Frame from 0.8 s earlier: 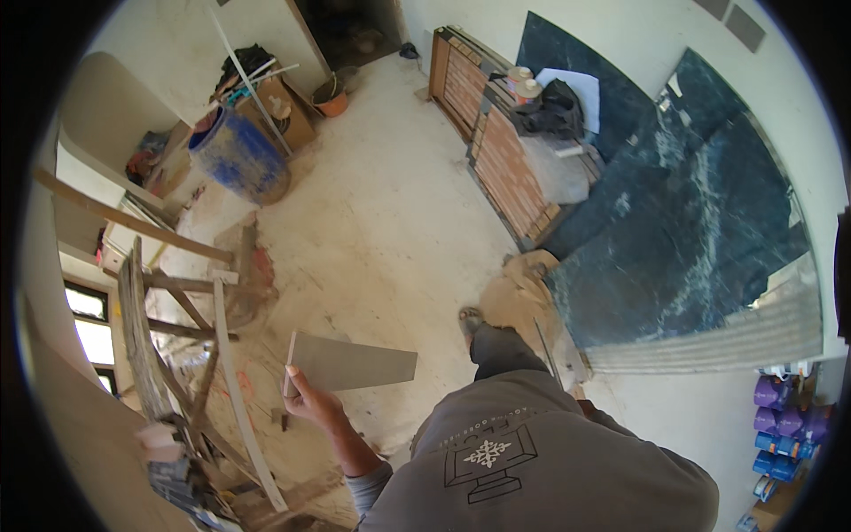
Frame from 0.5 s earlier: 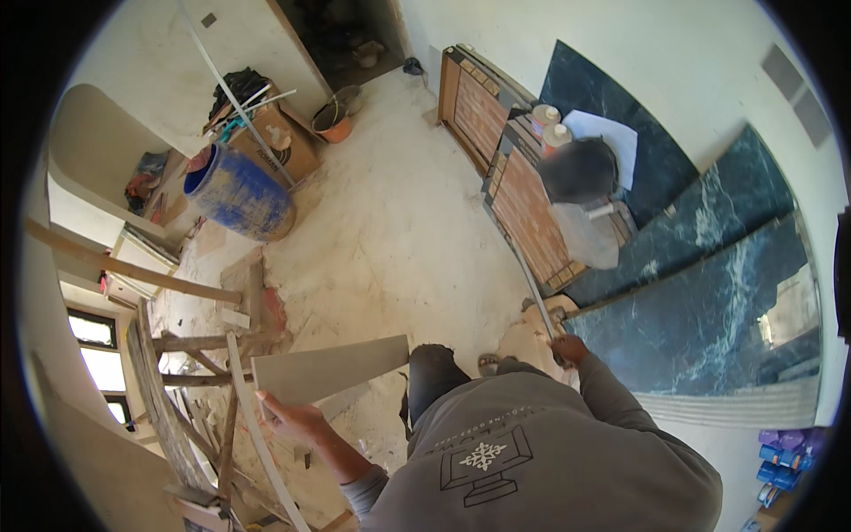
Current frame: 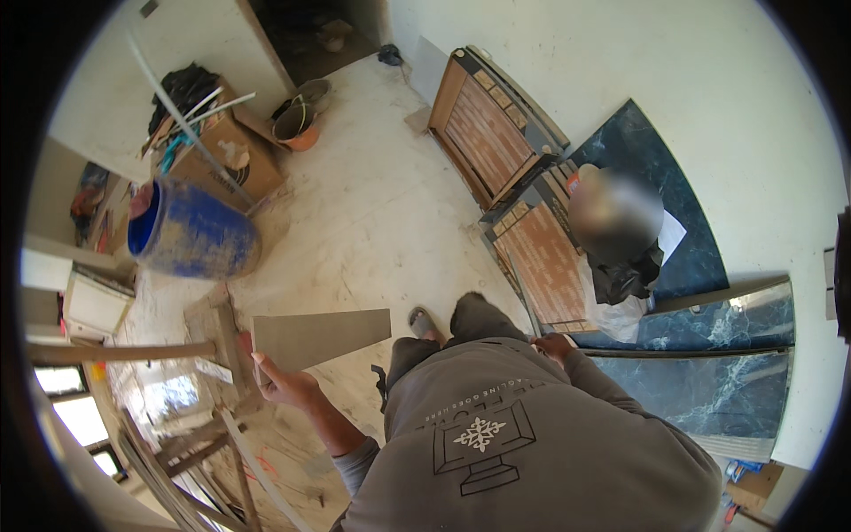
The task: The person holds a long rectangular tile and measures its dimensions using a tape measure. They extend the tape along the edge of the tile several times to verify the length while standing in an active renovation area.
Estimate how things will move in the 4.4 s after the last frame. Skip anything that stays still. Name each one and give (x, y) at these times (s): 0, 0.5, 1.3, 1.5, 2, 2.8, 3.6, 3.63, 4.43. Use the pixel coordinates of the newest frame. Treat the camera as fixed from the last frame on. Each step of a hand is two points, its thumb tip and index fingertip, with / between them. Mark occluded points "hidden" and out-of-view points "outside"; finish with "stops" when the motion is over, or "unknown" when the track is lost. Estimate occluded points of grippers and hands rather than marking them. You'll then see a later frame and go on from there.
long rectangular gray tile: (322, 336) (277, 183) (300, 62) (313, 48) (341, 38) (419, 10) (393, 14) (391, 15) (291, 64)
tape measure: (540, 344) (509, 273) (429, 172) (447, 149) (553, 162) (584, 201) (590, 203) (589, 202) (530, 133)
left hand: (253, 359)/(267, 350) (213, 176)/(219, 189) (264, 42)/(264, 50) (284, 27)/(283, 37) outside/(303, 7) outside outside outside/(357, 1) (242, 66)/(252, 67)
right hand: (530, 341)/(540, 344) (489, 246)/(505, 264) (443, 155)/(432, 168) (470, 137)/(458, 144) (576, 158)/(567, 164) (606, 195)/(595, 201) (607, 197)/(598, 199) (608, 197)/(598, 197) (545, 116)/(534, 122)

